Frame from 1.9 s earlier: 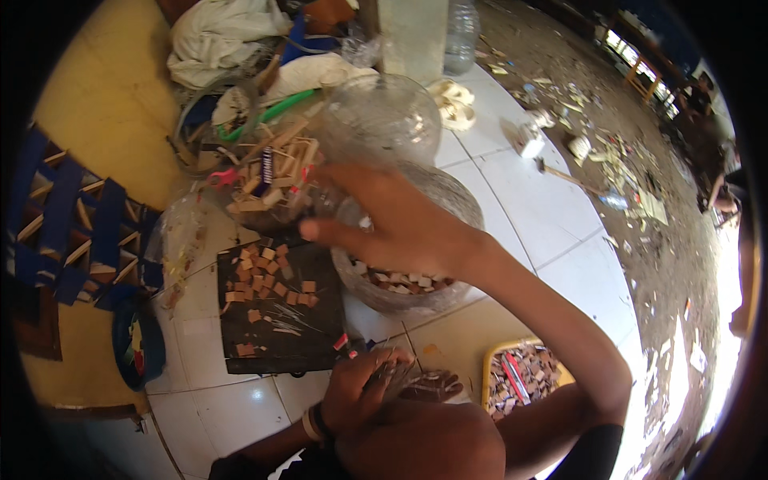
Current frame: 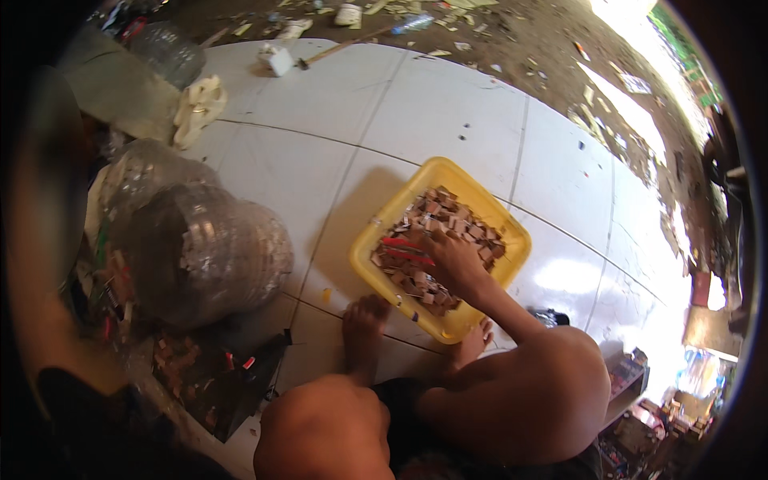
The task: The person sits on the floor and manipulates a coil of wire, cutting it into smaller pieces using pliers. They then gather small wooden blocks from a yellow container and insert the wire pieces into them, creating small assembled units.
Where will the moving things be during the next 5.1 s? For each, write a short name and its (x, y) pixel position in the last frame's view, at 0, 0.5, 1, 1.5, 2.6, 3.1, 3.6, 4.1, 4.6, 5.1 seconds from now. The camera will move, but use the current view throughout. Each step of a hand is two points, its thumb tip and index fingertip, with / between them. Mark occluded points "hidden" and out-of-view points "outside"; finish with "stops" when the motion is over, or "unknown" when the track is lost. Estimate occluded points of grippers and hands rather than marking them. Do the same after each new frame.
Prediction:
yellow plastic container: (440, 248) (440, 248) (440, 248) (438, 250) (466, 148) (466, 148) (463, 141) (530, 169) stops
red utility knife: (406, 248) (419, 220) (80, 276) hidden hidden hidden hidden hidden hidden hidden
small blue oval tub: (548, 318) (548, 318) (548, 318) (548, 318) (536, 327) (463, 249) (403, 219) stops
left hand: (124, 26)/(122, 21) (257, 138)/(270, 103) (96, 295)/(98, 292) (106, 303)/(99, 302) (439, 334)/(447, 327) (479, 359)/(486, 359) (469, 214)/(468, 182) (512, 232)/(522, 214) (521, 191)/(545, 164) (501, 191)/(521, 169)
right hand: (421, 261)/(421, 238) (440, 236)/(441, 227) (512, 193)/(508, 171) (436, 349)/(438, 324) (544, 330)/(545, 311) (477, 262)/(479, 246) (456, 244)/(457, 230) (532, 319)/(538, 317) stops

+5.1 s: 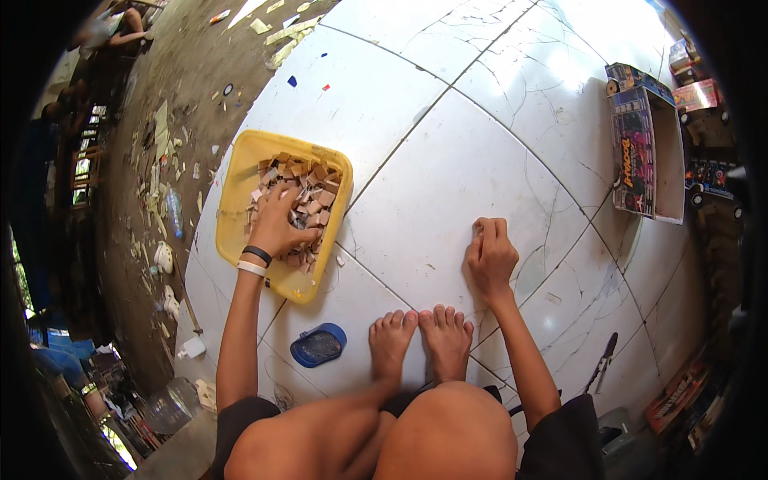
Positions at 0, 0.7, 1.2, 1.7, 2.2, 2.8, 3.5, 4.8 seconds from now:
handful of wooden blocks: hidden hidden (270, 244) (425, 268) (418, 276) stops
left hand: (316, 236)/(300, 193) (318, 251)/(314, 222) (284, 244)/(287, 222) (391, 260)/(409, 239) (331, 245)/(358, 214) (314, 236)/(303, 203) (314, 268)/(308, 214) (311, 261)/(308, 228)
right hand: (481, 237)/(479, 225) (486, 228)/(482, 224) (485, 226)/(483, 222) (479, 227)/(479, 223) (482, 235)/(476, 226) (383, 233)/(372, 226) (335, 188)/(342, 171) (408, 310)/(405, 303)

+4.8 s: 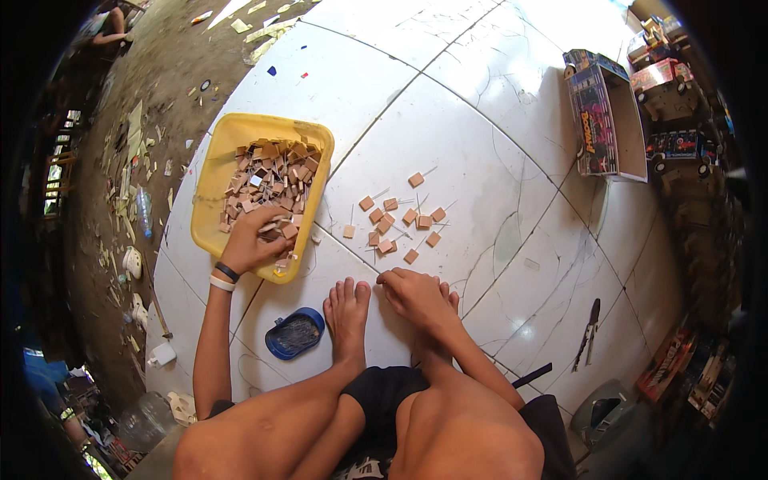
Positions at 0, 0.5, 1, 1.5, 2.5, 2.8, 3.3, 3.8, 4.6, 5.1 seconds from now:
handful of wooden blocks: (277, 229) (270, 212) (368, 225) (370, 223) (370, 223) (370, 223) (370, 223) hidden hidden hidden
handful of wooden blocks: hidden hidden hidden hidden (290, 196) (277, 201) (283, 194) (394, 225) stops
left hand: (286, 242)/(283, 209) (285, 228)/(279, 189) (349, 230)/(363, 208) (298, 211)/(282, 150) (306, 209)/(297, 172) (291, 210)/(279, 174) (305, 224)/(291, 175) (357, 223)/(361, 196) (344, 237)/(346, 215) (325, 243)/(324, 234)
right hand: (387, 288)/(383, 281) (400, 276)/(394, 269) (459, 247)/(451, 240) (472, 235)/(465, 230) (472, 234)/(465, 229) (473, 233)/(465, 229) (475, 231)/(467, 227) (472, 236)/(466, 230) (470, 229)/(471, 211) (463, 226)/(457, 217)

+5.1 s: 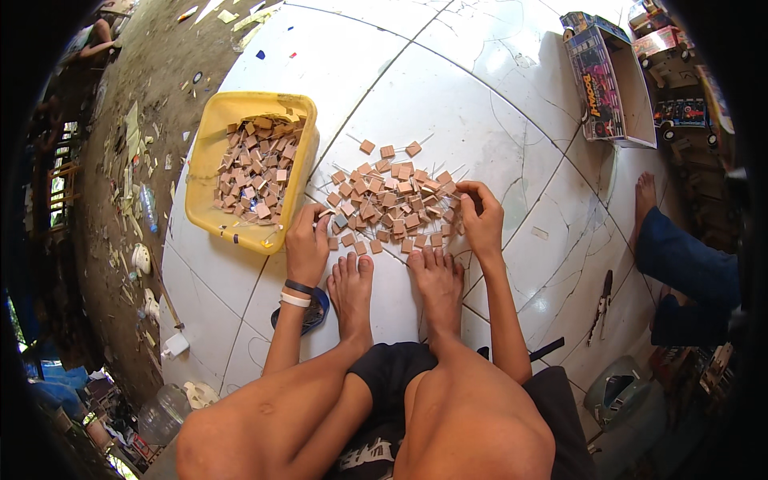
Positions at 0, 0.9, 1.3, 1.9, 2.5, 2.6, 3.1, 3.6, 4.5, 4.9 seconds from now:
left hand: (324, 219)/(323, 211) (326, 224)/(316, 206) (257, 205)/(242, 188) (339, 219)/(329, 201) (332, 214)/(342, 205) (338, 218)/(344, 208) (388, 229)/(346, 186) (328, 235)/(326, 217) (308, 179)/(292, 123) (308, 179)/(300, 126)
right hand: (466, 194)/(459, 186) (465, 195)/(459, 189) (467, 193)/(461, 188) (468, 194)/(461, 190) (466, 193)/(461, 190) (468, 192)/(462, 190) (434, 203)/(441, 177) (442, 223)/(454, 197) (429, 240)/(424, 227) (431, 240)/(425, 231)

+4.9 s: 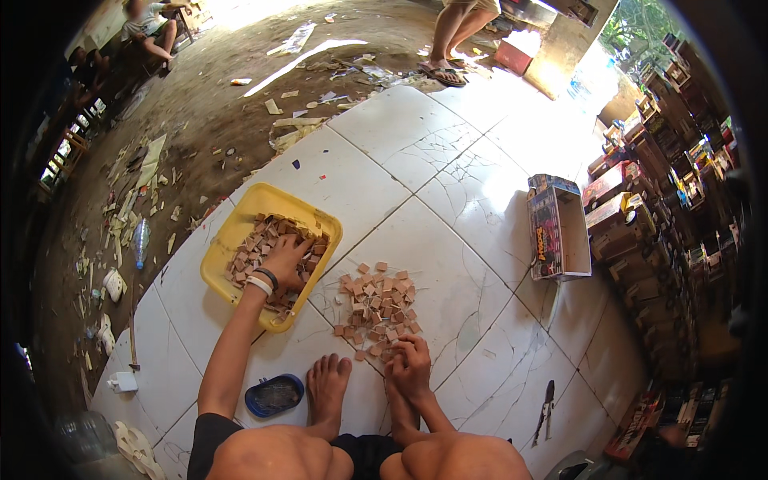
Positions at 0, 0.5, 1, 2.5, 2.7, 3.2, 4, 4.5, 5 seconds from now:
handful of wooden blocks: hidden hidden hidden (311, 258) (306, 255) (276, 229) (375, 304) hidden hidden
left hand: (305, 285)/(310, 238) (307, 282)/(309, 244) (311, 273)/(313, 244) (312, 272)/(311, 246) (308, 266)/(307, 245) (287, 248)/(284, 230) (330, 327)/(336, 308) (337, 351)/(338, 329) (259, 268)/(246, 246)
right hand: (400, 354)/(397, 346) (398, 354)/(395, 348) (410, 357)/(407, 353) (425, 358)/(420, 355) (425, 358)/(420, 355) (425, 358)/(421, 355) (400, 364)/(421, 335) (348, 341)/(374, 284) (411, 365)/(424, 336)

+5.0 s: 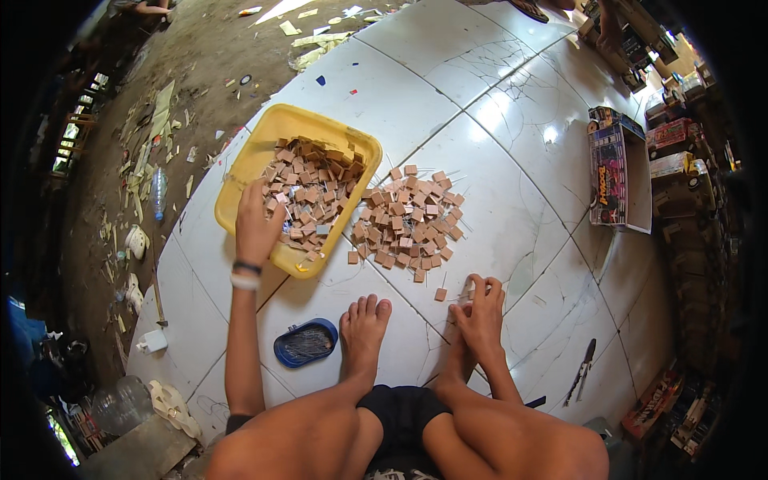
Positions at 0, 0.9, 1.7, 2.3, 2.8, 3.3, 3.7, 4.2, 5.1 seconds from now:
yellow plastic container: (298, 190) (299, 196) (299, 196) (299, 196) (293, 187) (285, 170) stops
metal pliers: (582, 370) (582, 370) (582, 370) (582, 370) (583, 367) (568, 361) (527, 280) (515, 265) (495, 299)
handful of wooden blocks: hidden (319, 181) (273, 169) (393, 240) (400, 235) hidden hidden hidden hidden
wooden block with wire pin: hidden hidden hidden hidden hidden hidden (396, 235) (459, 251) (456, 268)
left hand: (282, 202)/(266, 178) (326, 207)/(327, 175) (281, 166)/(274, 159) (402, 246)/(410, 226) (353, 239)/(349, 203) (393, 250)/(394, 232) (400, 238)/(404, 227) (458, 259)/(458, 251) (452, 273)/(456, 262)
right hand: (456, 307)/(472, 275) (436, 260)/(446, 245) (438, 261)/(443, 250) (448, 279)/(453, 261) (560, 369)/(587, 365) (553, 360)/(569, 356) (507, 315)/(538, 295) (498, 289)/(542, 254) (478, 338)/(490, 300)

